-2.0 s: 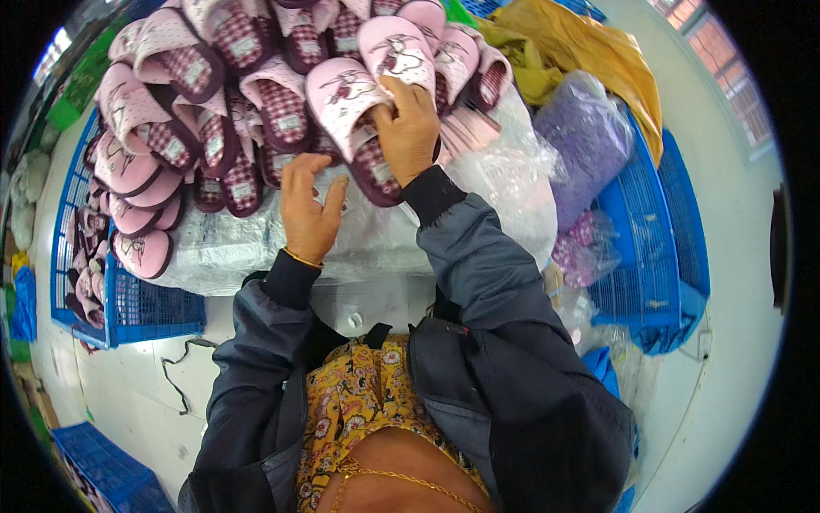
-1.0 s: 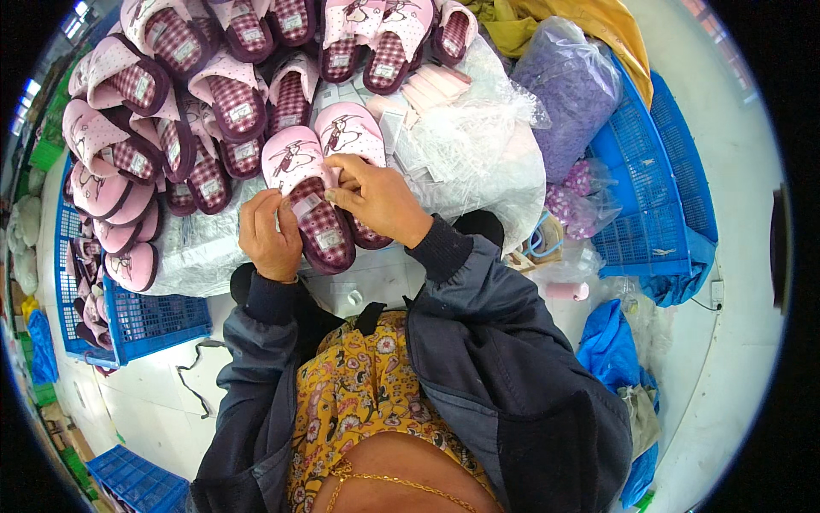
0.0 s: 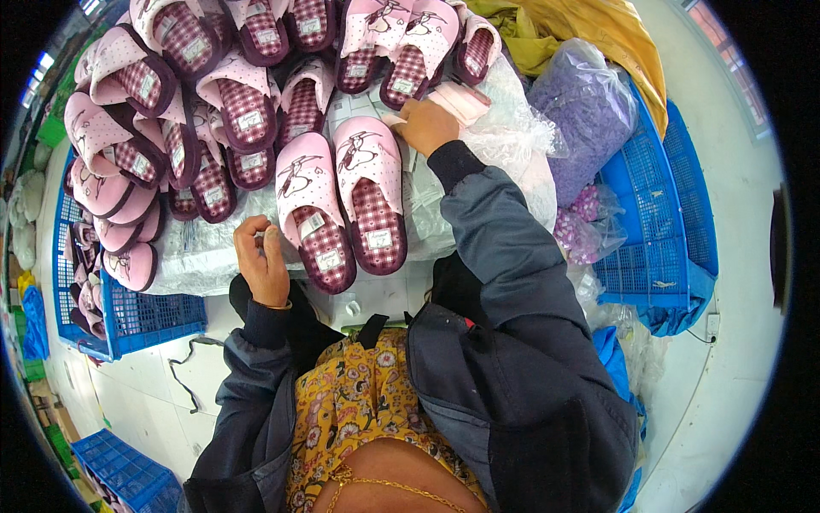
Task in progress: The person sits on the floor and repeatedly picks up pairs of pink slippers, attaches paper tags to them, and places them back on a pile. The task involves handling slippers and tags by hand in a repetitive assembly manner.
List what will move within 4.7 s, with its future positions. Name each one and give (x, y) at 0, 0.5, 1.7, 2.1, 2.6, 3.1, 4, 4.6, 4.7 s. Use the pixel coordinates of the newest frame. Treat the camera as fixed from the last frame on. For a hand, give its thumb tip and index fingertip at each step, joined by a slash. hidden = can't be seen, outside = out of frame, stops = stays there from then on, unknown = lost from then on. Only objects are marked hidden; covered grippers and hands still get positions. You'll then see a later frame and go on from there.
pale pink paper tag: (400, 123) (400, 112) (487, 192) (482, 189) (489, 227) (491, 225) (463, 245) (461, 277) (457, 277)
thin clear tag string: hidden hidden hidden hidden (501, 276) (499, 281) (479, 269) (468, 261) (466, 260)
left hand: (268, 230)/(264, 220) (265, 230)/(260, 223) (475, 162)/(476, 168) (476, 167)/(473, 169) (474, 214)/(470, 209) (478, 231)/(476, 221) (461, 244)/(454, 242) (377, 114)/(381, 105) (344, 98)/(354, 90)
right hand: (392, 126)/(408, 118) (402, 102)/(409, 103) (448, 257)/(447, 253) (447, 324)/(447, 314) (496, 228)/(507, 202) (493, 236)/(496, 221) (464, 256)/(471, 243) (470, 249)/(470, 240) (471, 250)/(470, 240)

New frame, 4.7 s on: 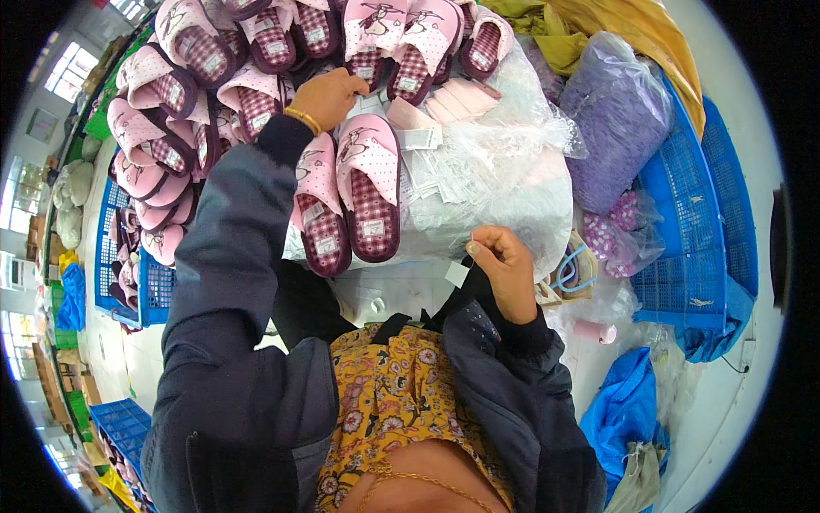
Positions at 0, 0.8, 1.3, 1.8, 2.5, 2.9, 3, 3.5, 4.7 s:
pale pink paper tag: (456, 273) (455, 262) (458, 257) (441, 269) (409, 289) (413, 282) (414, 280) (395, 278) hidden
long white printed label: hidden (368, 105) (337, 75) (375, 169) (399, 235) (394, 247) (391, 246) (380, 245) (419, 273)
thin clear tag string: (466, 256) (470, 243) hidden hidden hidden hidden hidden hidden (420, 228)
left hand: (354, 98)/(365, 91) (349, 96)/(357, 94) (309, 49)/(312, 46) (338, 118)/(341, 110) (386, 226)/(394, 210) (376, 222)/(386, 224) (373, 219)/(382, 220) (371, 228)/(376, 222) (415, 181)/(417, 163)
right hand: (472, 246)/(473, 236) (481, 246)/(481, 238) (477, 234)/(478, 226) (414, 188)/(415, 178) (409, 211)/(414, 200) (396, 214)/(400, 202) (395, 215)/(398, 202) (385, 232)/(396, 206) (423, 237)/(426, 219)

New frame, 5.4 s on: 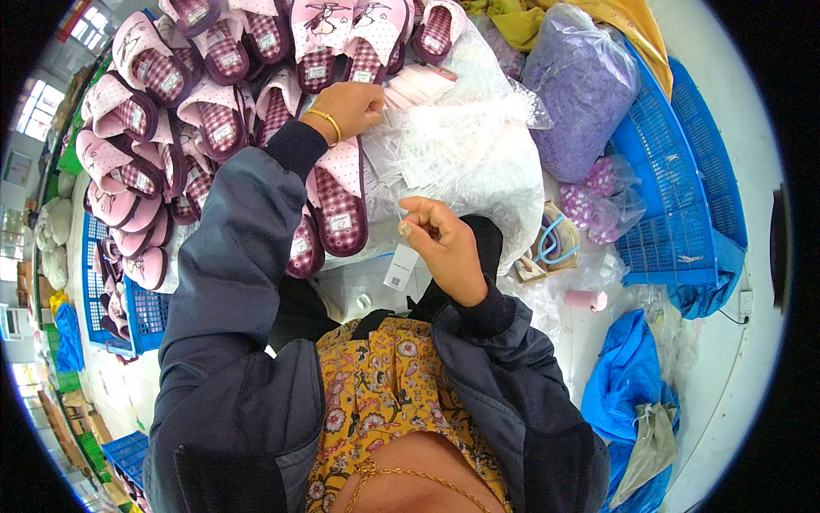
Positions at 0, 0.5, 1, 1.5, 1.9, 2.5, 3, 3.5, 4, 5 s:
pale pink paper tag: hidden (432, 242) (416, 243) (409, 245) (406, 251) (399, 264) hidden hidden hidden hidden
long white printed label: (401, 267) (415, 253) (399, 250) (394, 253) (391, 256) (385, 272) (392, 249) (404, 257) (397, 256) (352, 262)
small grey paper tag: (391, 133) (403, 137) (405, 170) (401, 182) (393, 229) (403, 248) (390, 238) (384, 208) (378, 173) hidden
small white printed label: hidden hidden hidden hidden hidden hidden hidden hidden (327, 121) (370, 174)
left hand: (378, 116)/(371, 105) (390, 135)/(390, 125) (386, 176)/(388, 164) (385, 188)/(387, 175) (394, 208)/(395, 213) (397, 223)/(390, 219) (303, 118)/(302, 109) (302, 108)/(300, 109) (311, 130)/(317, 122) (346, 191)/(357, 170)
right hand: (403, 229)/(404, 205) (426, 176)/(437, 151) (414, 182)/(420, 160) (412, 188)/(412, 169) (407, 222)/(409, 211) (407, 236)/(412, 232) (414, 242)/(417, 232) (412, 242)/(416, 233) (380, 197)/(393, 170) (357, 196)/(369, 167)

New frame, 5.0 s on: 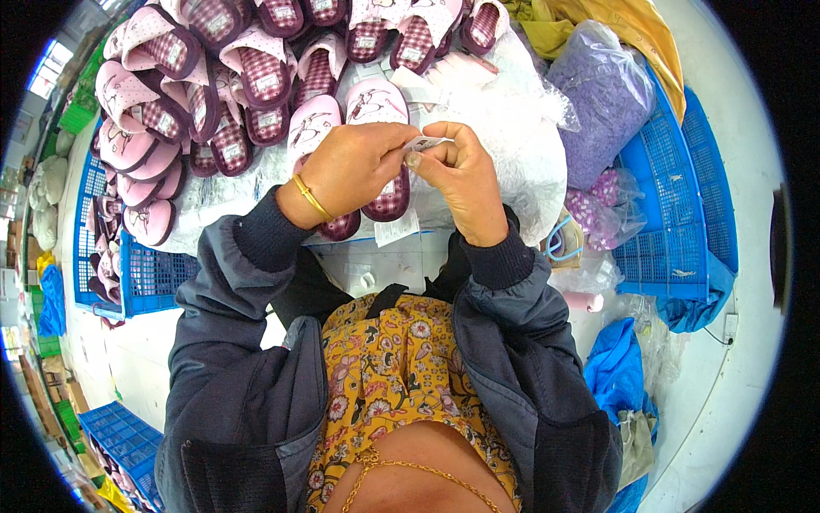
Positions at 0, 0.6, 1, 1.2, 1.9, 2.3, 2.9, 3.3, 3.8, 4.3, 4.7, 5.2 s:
pink slipper with plaid insole: (315, 144) (315, 144) (315, 144) (315, 144) (315, 144) (315, 144) (315, 144) (315, 144) (315, 144) (331, 171) stops
long white printed label: (396, 227) (390, 230) (376, 241) (374, 245) (369, 236) (387, 235) (384, 235) (379, 237) hidden hidden hidden hidden
small white printed label: (427, 142) (401, 201) (403, 209) (398, 171) hidden hidden hidden hidden hidden hidden hidden hidden
thin clear tag string: hidden (417, 165) (400, 179) hidden hidden hidden hidden hidden hidden hidden hidden hidden
left hand: (402, 154)/(415, 136) (388, 160)/(390, 151) (386, 171)/(389, 161) (358, 169)/(370, 156) (366, 145)/(364, 138) (360, 149)/(368, 149) (365, 152)/(371, 149) (363, 135)/(366, 131) (333, 152)/(335, 145) (335, 169)/(348, 157) (335, 169)/(348, 156) (342, 164)/(352, 159)
right hand: (412, 161)/(423, 137) (433, 181)/(439, 158) (405, 189)/(403, 179) (405, 196)/(406, 189) (376, 173)/(385, 157) (376, 177)/(389, 159) (370, 168)/(387, 157) (374, 161)/(385, 152) (371, 158)/(374, 152) (361, 184)/(367, 162) (363, 183)/(368, 163) (359, 174)/(368, 159)

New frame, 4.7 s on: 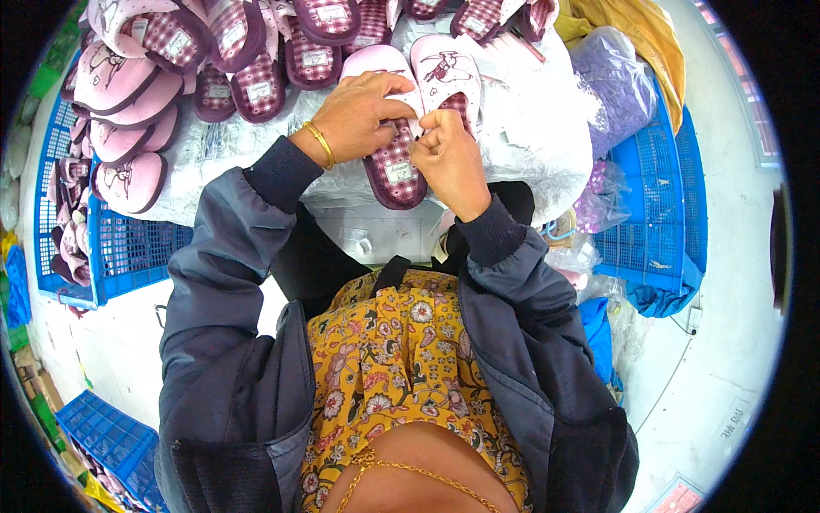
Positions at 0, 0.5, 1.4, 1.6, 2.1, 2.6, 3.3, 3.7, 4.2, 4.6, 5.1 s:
pale pink paper tag: hidden hidden hidden hidden (417, 154) (447, 175) (450, 183) (451, 186) (455, 192) (462, 190) hidden
long white printed label: hidden hidden hidden hidden (431, 167) (434, 177) (429, 178) (426, 187) (431, 192) (442, 191) hidden
thin clear tag string: hidden hidden hidden hidden hidden (428, 133) (449, 137) (449, 145) (447, 147) hidden hidden
left hand: (387, 127)/(406, 116) (396, 123)/(407, 119) (389, 110)/(404, 98) (389, 115)/(400, 102) (402, 137)/(407, 121) (408, 126)/(409, 124) (433, 138)/(439, 132) (437, 149)/(438, 142) (438, 149)/(440, 143) (438, 145)/(441, 140) (358, 108)/(353, 102)
right hand: (418, 147)/(428, 127) (414, 137)/(427, 122) (455, 212)/(455, 196) (461, 208)/(460, 197) (440, 131)/(441, 120) (462, 161)/(469, 138) (463, 159)/(469, 153) (455, 157)/(461, 149) (450, 160)/(458, 152) (453, 156)/(458, 150) (407, 125)/(419, 90)

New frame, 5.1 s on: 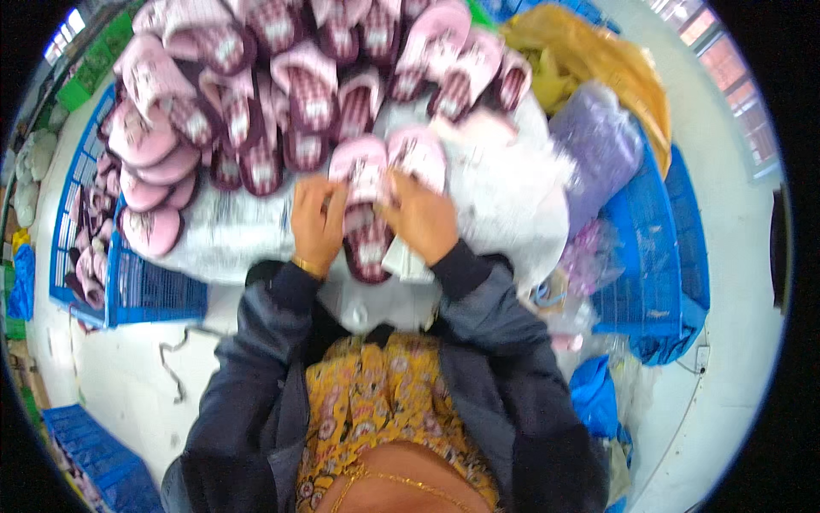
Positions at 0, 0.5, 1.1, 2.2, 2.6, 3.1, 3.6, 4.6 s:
pink slipper with plaid insole: (363, 205) (447, 115) hidden hidden hidden hidden hidden hidden
pink slipper with plaid insole: (418, 180) (490, 80) hidden hidden hidden hidden hidden hidden
pink slipper with plaid insole: (270, 15) (270, 15) (270, 15) outside (354, 120) (360, 186) stops
pink slipper with plaid insole: hidden outside outside outside (386, 47) (411, 162) (411, 180) (411, 180)
left hand: (343, 192)/(340, 186) (327, 194)/(326, 191) (340, 195)/(337, 191) (342, 198)/(340, 193) (383, 215)/(328, 166) (341, 216)/(325, 183) (340, 219)/(310, 189) (348, 219)/(339, 190)
right hand: (385, 206)/(396, 175) (490, 96)/(497, 79) outside outside (397, 92)/(397, 73) (373, 201)/(395, 156) (547, 415)/(509, 398) (495, 132)/(496, 132)

